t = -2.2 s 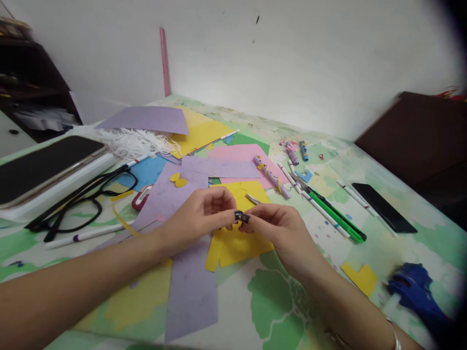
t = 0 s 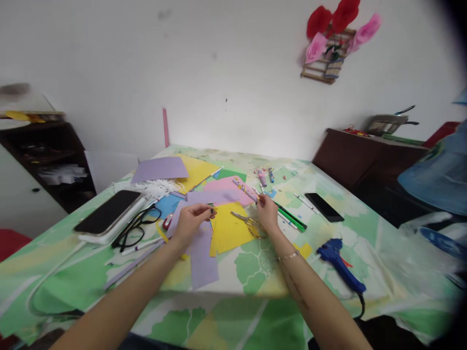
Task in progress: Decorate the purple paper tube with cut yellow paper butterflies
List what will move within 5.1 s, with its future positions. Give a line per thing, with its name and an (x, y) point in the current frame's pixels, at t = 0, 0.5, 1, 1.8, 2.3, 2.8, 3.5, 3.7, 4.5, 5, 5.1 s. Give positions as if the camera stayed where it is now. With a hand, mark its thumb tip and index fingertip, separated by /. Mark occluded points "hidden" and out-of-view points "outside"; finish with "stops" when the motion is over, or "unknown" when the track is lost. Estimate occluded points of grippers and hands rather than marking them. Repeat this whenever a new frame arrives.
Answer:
purple decorated paper tube: (247, 191) (242, 245) (257, 268) (256, 270) (260, 278) (264, 260) (262, 267) (261, 264) (278, 273) (284, 265) (284, 265)
small yellow paper butterfly: (214, 212) (229, 221) (244, 243) (240, 240) (242, 242) (262, 264) (260, 253) (259, 258) (272, 272) (275, 278) (275, 278)
blue hot glue gun: (336, 259) (336, 259) (336, 259) (336, 259) (336, 259) (336, 259) (336, 259) (333, 256) (358, 284) (334, 310) (334, 310)
left hand: (216, 210)/(215, 209) (229, 222)/(226, 222) (248, 239)/(244, 239) (244, 239)/(238, 239) (244, 241)/(239, 241) (261, 266)/(256, 263) (260, 258)/(252, 255) (261, 259)/(255, 257) (271, 272)/(266, 271) (274, 277)/(270, 279) (274, 278)/(271, 279)
right hand: (255, 198)/(257, 195) (252, 273)/(255, 259) (260, 294)/(264, 283) (258, 299)/(260, 290) (259, 301)/(261, 292) (266, 290)/(268, 281) (287, 294)/(289, 280) (329, 271)/(342, 265) (387, 310)/(340, 284) (368, 347)/(326, 328) (366, 347)/(326, 325)

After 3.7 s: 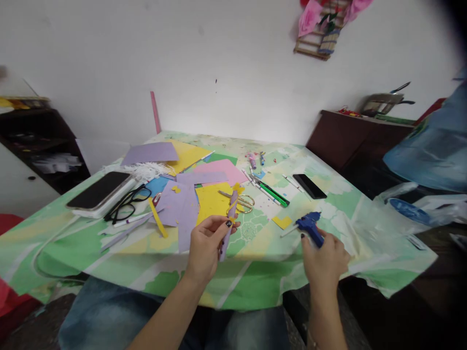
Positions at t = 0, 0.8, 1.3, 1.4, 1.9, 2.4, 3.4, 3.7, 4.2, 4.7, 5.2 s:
purple decorated paper tube: (229, 222) (240, 227) (246, 220) stops
small yellow paper butterfly: (233, 221) (242, 231) (243, 235) stops
blue hot glue gun: (311, 227) (323, 244) (300, 263) (299, 263) (299, 260) (295, 257) (292, 257) (294, 257) (296, 258) stops
left hand: (233, 221)/(230, 221) (241, 231)/(237, 231) (243, 234)/(239, 236) (243, 235)/(240, 236) (242, 235)/(240, 236) (242, 234)/(239, 236) (242, 232)/(238, 234) (241, 233)/(238, 235) stops
right hand: (302, 236)/(314, 231) (333, 254)/(303, 241) (313, 280)/(285, 272) (312, 281)/(285, 270) (309, 276)/(284, 270) (304, 273)/(280, 271) (304, 274)/(278, 266) (305, 273)/(278, 271) (306, 275)/(279, 273) (305, 275)/(280, 273) (310, 278)/(284, 269)

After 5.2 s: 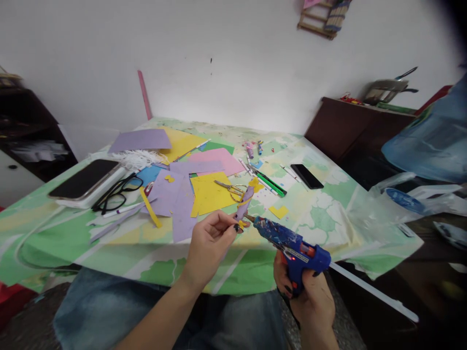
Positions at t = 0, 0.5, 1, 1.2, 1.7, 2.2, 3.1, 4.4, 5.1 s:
blue hot glue gun: (296, 249) (296, 248) (312, 238) (307, 218) (303, 217) stops
left hand: (239, 225)/(235, 227) (239, 227)/(237, 228) (238, 221)/(233, 222) (238, 218)/(233, 220) (240, 219)/(237, 218) (243, 228)/(239, 224) (245, 234)/(235, 232) (243, 235)/(237, 235) (243, 233)/(234, 232)
right hand: (306, 267)/(280, 257) (307, 267)/(281, 261) (311, 254)/(301, 240) (306, 230)/(310, 222) (268, 230)/(268, 223) (250, 222)/(251, 223) (247, 222)/(250, 222) (246, 222)/(252, 222) (254, 214)/(258, 217)

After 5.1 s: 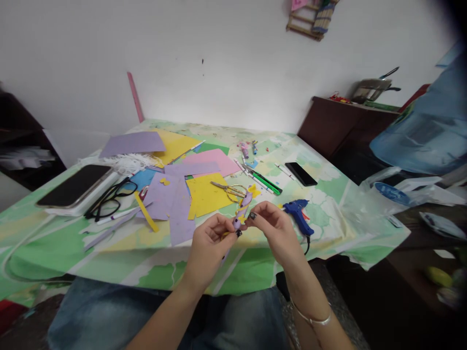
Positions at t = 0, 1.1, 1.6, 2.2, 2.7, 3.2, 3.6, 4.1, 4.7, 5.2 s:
purple decorated paper tube: (240, 215) (231, 213) (232, 215) (232, 213) (226, 206) (230, 188) (230, 191) (236, 189) (237, 188) (240, 187)
small yellow paper butterfly: (242, 220) (234, 214) (234, 214) (234, 215) (228, 206) hidden hidden hidden hidden hidden
left hand: (241, 233)/(232, 232) (235, 223)/(221, 220) (236, 225)/(226, 215) (235, 225)/(228, 219) (231, 214)/(214, 206) (221, 210)/(204, 197) (214, 214)/(210, 210) (212, 211)/(212, 210) (212, 210)/(213, 210) (215, 212)/(215, 215)
right hand: (251, 213)/(255, 216) (258, 229)/(254, 224) (244, 224)/(242, 214) (240, 217)/(240, 216) (237, 224)/(237, 221) (224, 218)/(222, 213) (229, 213)/(228, 210) (228, 211)/(228, 205) stops

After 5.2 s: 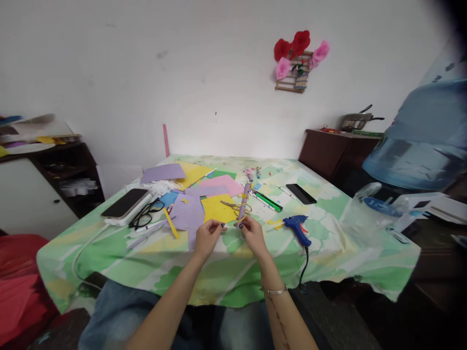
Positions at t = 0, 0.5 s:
left hand: (223, 222)/(223, 226) (211, 257)/(214, 257)

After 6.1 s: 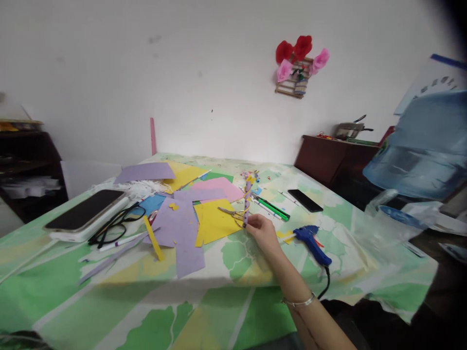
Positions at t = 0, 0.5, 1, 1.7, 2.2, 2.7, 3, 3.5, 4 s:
purple decorated paper tube: (247, 201) (251, 202) (238, 192) stops
gold-handled scissors: (235, 215) (235, 215) (231, 211) (236, 213) (234, 202) (231, 203) (228, 204) (227, 213) (224, 214)
short yellow paper strip: hidden (200, 234) (200, 234) (202, 210) (204, 204) (210, 223) (214, 220) (204, 208) (203, 213)
right hand: (245, 221)/(246, 221) (262, 211)/(261, 211) (236, 211)/(234, 213) (241, 217)/(244, 219) (225, 208)/(230, 207) (221, 211)/(226, 208) (218, 209)/(224, 211) (215, 218)/(227, 222) (213, 222)/(224, 224)

